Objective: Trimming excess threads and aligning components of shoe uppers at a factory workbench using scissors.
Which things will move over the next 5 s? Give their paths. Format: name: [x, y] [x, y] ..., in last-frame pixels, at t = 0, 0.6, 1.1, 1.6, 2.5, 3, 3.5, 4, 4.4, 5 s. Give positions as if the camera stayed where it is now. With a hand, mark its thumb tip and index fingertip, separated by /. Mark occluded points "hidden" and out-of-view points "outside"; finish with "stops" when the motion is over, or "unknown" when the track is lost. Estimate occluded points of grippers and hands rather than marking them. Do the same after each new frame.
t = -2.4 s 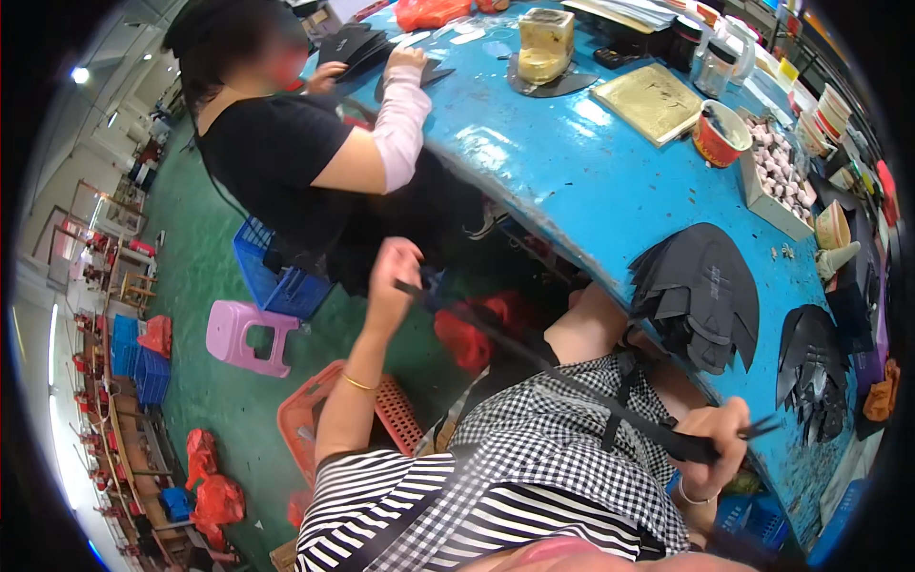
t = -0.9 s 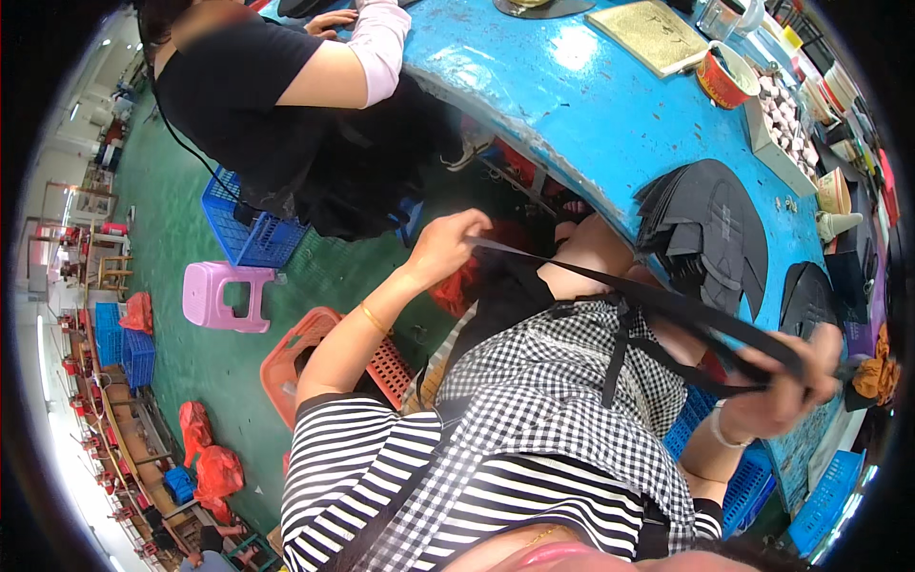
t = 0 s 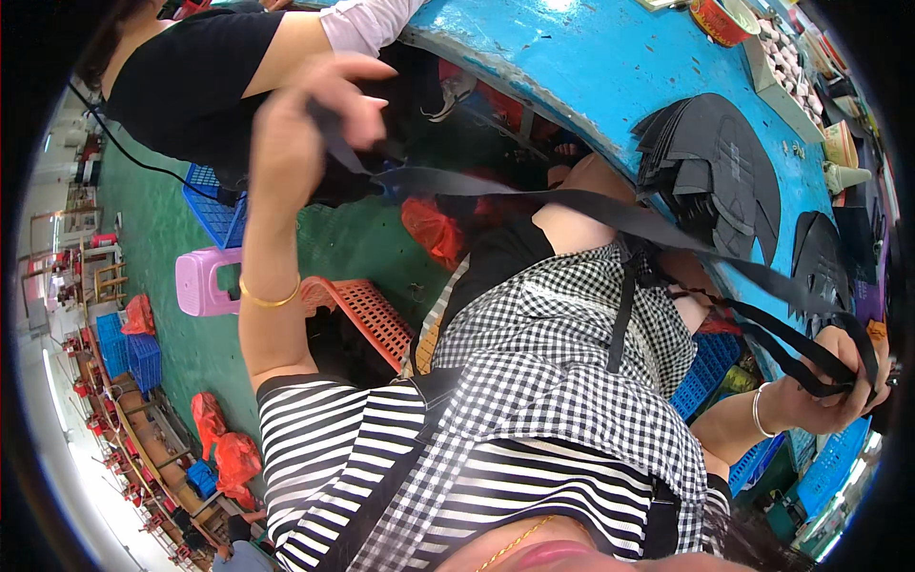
long black fabric tape: [579, 203] [493, 212] [740, 60] [590, 200] [666, 28] [722, 157] [729, 162] [734, 155] [731, 145] [639, 50]
blue-handled thread snips: hidden [828, 330] [752, 320] [702, 259] [815, 244] [801, 254] [739, 221] [751, 192] [751, 176] [696, 191]
left hand: [336, 101]/[374, 83] [151, 19]/outside outside [452, 176]/[507, 127] [694, 76]/[687, 63] [725, 171]/[721, 161] [726, 165]/[728, 148] [727, 151]/[732, 143] [725, 146]/[730, 140] outside
right hand: [853, 365]/[871, 357] [816, 343]/[790, 343] [715, 324]/[713, 331] [640, 252]/[660, 252] [801, 239]/[796, 230] [797, 251]/[792, 250] [744, 232]/[754, 220] [752, 203]/[763, 190] [749, 180]/[755, 175] [706, 220]/[722, 179]

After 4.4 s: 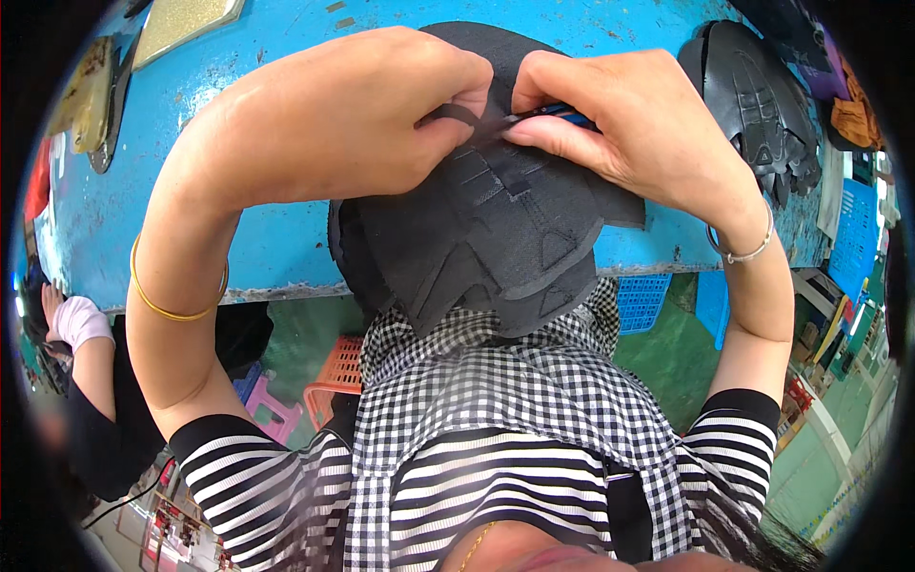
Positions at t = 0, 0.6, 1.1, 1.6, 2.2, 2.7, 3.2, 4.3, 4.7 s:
long black fabric tape: [457, 114] [234, 177] [415, 142] [513, 192] [504, 159] [498, 147] [493, 135] [393, 106] [430, 160]
blue-handled thread snips: [532, 116] [451, 239] [806, 160] [634, 220] [581, 194] [560, 157] [567, 155] [803, 170] [831, 195]
black shoe upper: [500, 172] [500, 172] [733, 121] [736, 100] stops
black shoe upper: hidden hidden [525, 204] [525, 204] [525, 204] [525, 204] [525, 204] [735, 112] [710, 90]
black shoe upper: hidden hidden hidden hidden hidden hidden hidden [598, 136] [625, 109]
left hand: [446, 130]/[451, 104] [130, 49]/[158, 5] [462, 192]/[454, 177] [515, 212]/[509, 190] [491, 163]/[488, 139] [487, 155]/[486, 132] [489, 146]/[487, 128] [444, 150]/[426, 133] [478, 202]/[473, 179]
right hand: [528, 133]/[541, 100] [498, 240]/[476, 188] [798, 169]/[789, 144] [627, 230]/[631, 216] [581, 208]/[586, 194] [553, 177]/[576, 142] [556, 178]/[578, 142] [790, 163]/[778, 138] [799, 177]/[806, 161]

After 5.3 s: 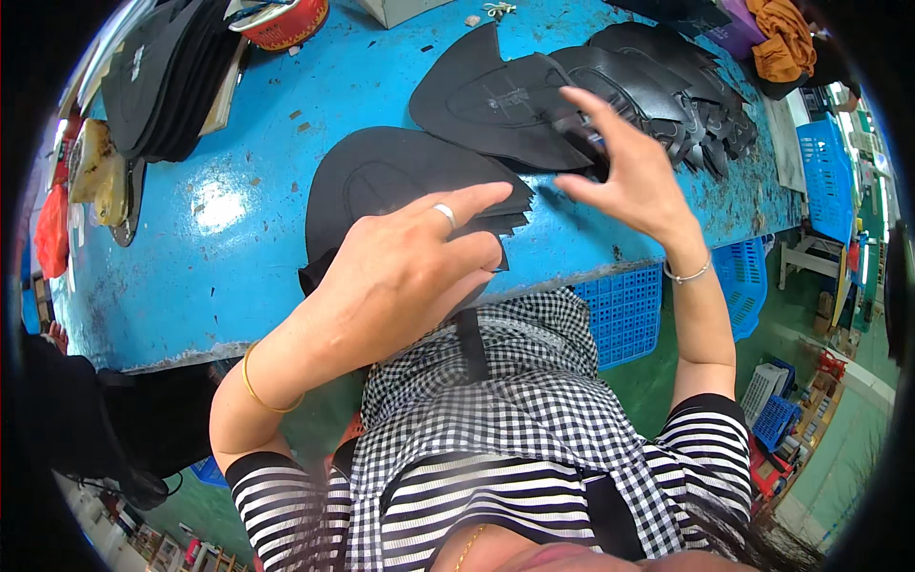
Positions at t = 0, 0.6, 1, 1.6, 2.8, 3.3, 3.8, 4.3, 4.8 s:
long black fabric tape: [312, 275] hidden hidden [316, 333] [418, 230] [396, 215] [395, 211] [389, 204] [254, 271]
blue-handled thread snips: [589, 140] [556, 184] [571, 169] [590, 151] [542, 180] [489, 237] [459, 204] [459, 189] [411, 304]
black shoe upper: [612, 89] [612, 89] [561, 101] [550, 113] [487, 137] stops
black shoe upper: [497, 103] [432, 130] [465, 151] [432, 206] [436, 240] stops
left hand: [471, 279]/[469, 268] [475, 210]/[470, 205] [336, 196]/[313, 193] [352, 265]/[340, 261] [430, 248]/[421, 233] [402, 228]/[389, 210] [396, 230]/[396, 206] [396, 222]/[397, 200] [259, 120]/[269, 119]
right hand: [570, 170]/[569, 99] [564, 176]/[547, 156] [576, 122]/[580, 114] [569, 152]/[562, 149] [526, 189]/[524, 167] [499, 241]/[493, 225] [454, 226]/[467, 184] [442, 217]/[454, 182] [449, 288]/[440, 268]

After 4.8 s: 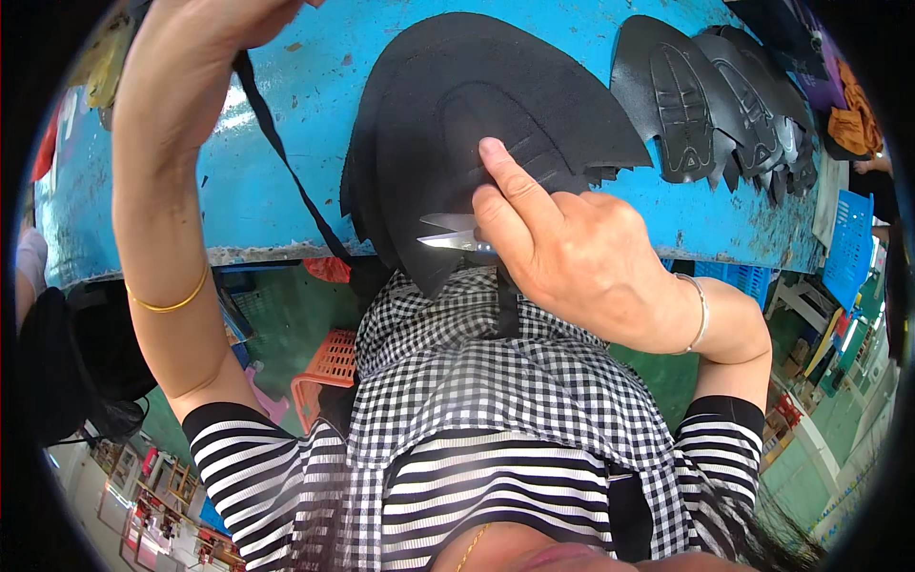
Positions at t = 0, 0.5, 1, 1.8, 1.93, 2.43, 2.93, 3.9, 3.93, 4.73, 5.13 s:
long black fabric tape: [279, 147] [296, 140] [482, 151] [468, 97] [468, 92] [450, 66] [277, 137] [465, 123] [468, 122] [462, 89] [458, 92]
blue-handled thread snips: [465, 235] [605, 153] [781, 149] [539, 146] [531, 123] [544, 103] [465, 177] [774, 152] [770, 154] [528, 132] [531, 109]
black shoe upper: [486, 136] [505, 168] [704, 101] [704, 101] [704, 101] [704, 101] [704, 101] [704, 101] [704, 101] hidden hidden
left hand: outside outside [482, 154]/[473, 140] [471, 106]/[455, 89] [471, 103]/[457, 87] [470, 78]/[471, 62] outside [484, 151]/[475, 135] [484, 150]/[473, 134] [472, 105]/[449, 89] [461, 112]/[456, 90]
right hand: [514, 226]/[514, 200] [565, 159]/[580, 121] [775, 159]/[763, 133] [559, 144]/[556, 127] [545, 131]/[547, 103] [538, 118]/[559, 98] [499, 198]/[506, 151] [763, 170]/[753, 150] [753, 165]/[744, 145] [545, 139]/[547, 119] [511, 130]/[536, 97]

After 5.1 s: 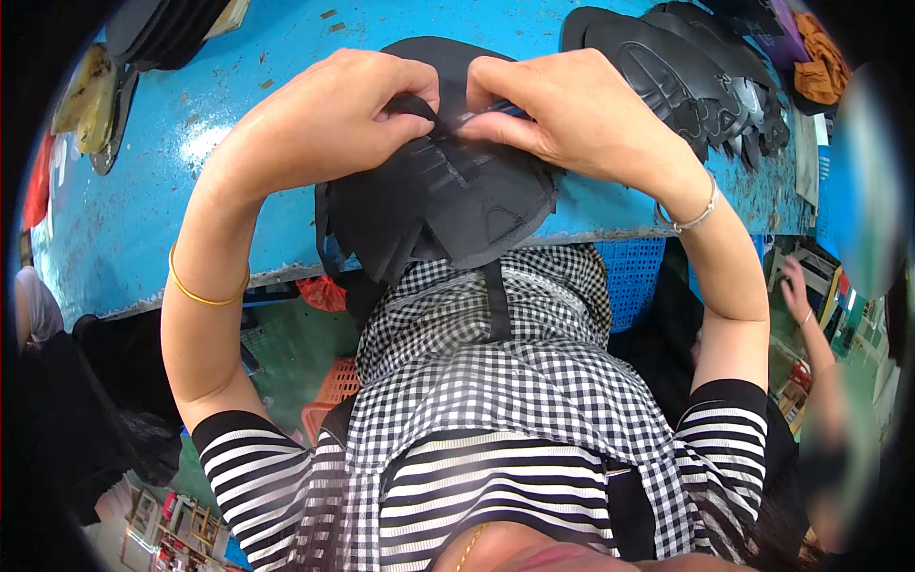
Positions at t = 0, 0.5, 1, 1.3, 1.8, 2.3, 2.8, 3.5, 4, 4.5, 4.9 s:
long black fabric tape: [415, 107] [325, 162] [329, 187] [337, 192] [310, 209] [319, 170] [296, 187] [374, 266] [386, 262] [389, 269] [516, 339]
blue-handled thread snips: [486, 112] [440, 205] [689, 138] [752, 131] [718, 115] [671, 97] [620, 150] [607, 151] [600, 140] [594, 144] [585, 142]
black shoe upper: [450, 160] [450, 160] [600, 16] [636, 85] [604, 72] [639, 69] stops
left hand: [420, 125]/[413, 105] [348, 92]/[349, 93] [300, 81]/[305, 83] [327, 106]/[323, 105] [298, 109]/[297, 102] [319, 80]/[335, 73] [247, 83]/[271, 64] [531, 327]/[530, 325] [531, 308]/[530, 307] [535, 308]/[534, 307] [543, 309]/[542, 307]
right hand: [469, 135]/[490, 99] [484, 201]/[480, 162] [677, 48]/[671, 43] [736, 125]/[724, 125] [617, 55]/[615, 26] [660, 78]/[652, 64] [610, 146]/[607, 136] [596, 154]/[606, 139] [592, 145]/[605, 129] [591, 151]/[604, 136] [581, 153]/[593, 139]

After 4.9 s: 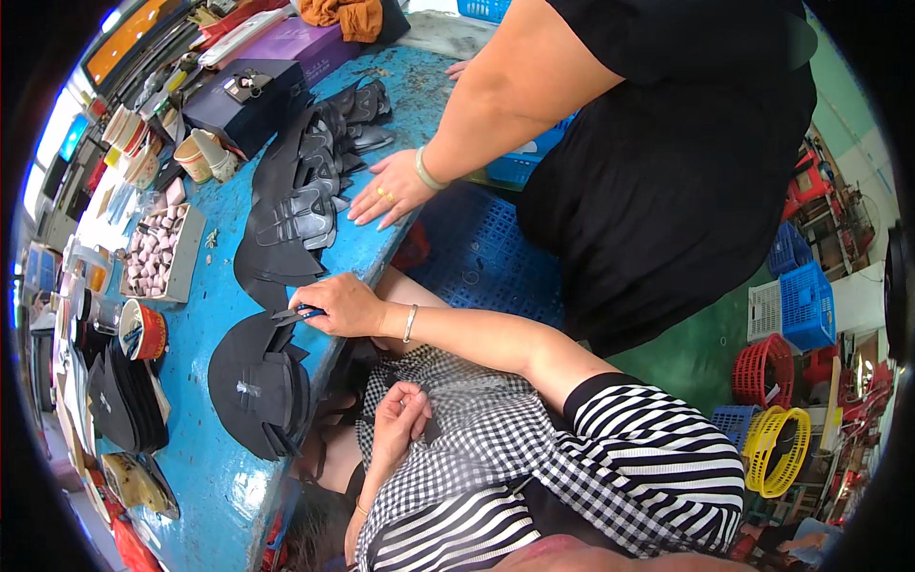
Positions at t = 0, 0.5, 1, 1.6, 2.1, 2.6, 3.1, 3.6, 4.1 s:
blue-handled thread snips: [300, 313] [299, 315] [287, 306] [302, 311] [394, 363] [396, 376] [397, 377] [396, 377] [411, 368]
left hand: [421, 394]/[421, 394] [418, 392]/[420, 394] [416, 392]/[417, 393] [415, 397]/[416, 397] [407, 398]/[406, 399] [400, 399]/[401, 400] [397, 402]/[398, 403] [395, 400]/[397, 403] [402, 413]/[387, 405]
right hand: [308, 318]/[300, 307] [311, 316]/[292, 297] [304, 313]/[297, 298] [309, 315]/[302, 309] [391, 378]/[387, 377] [397, 404]/[396, 393] [395, 395]/[398, 393] [391, 393]/[394, 393] [396, 380]/[399, 383]

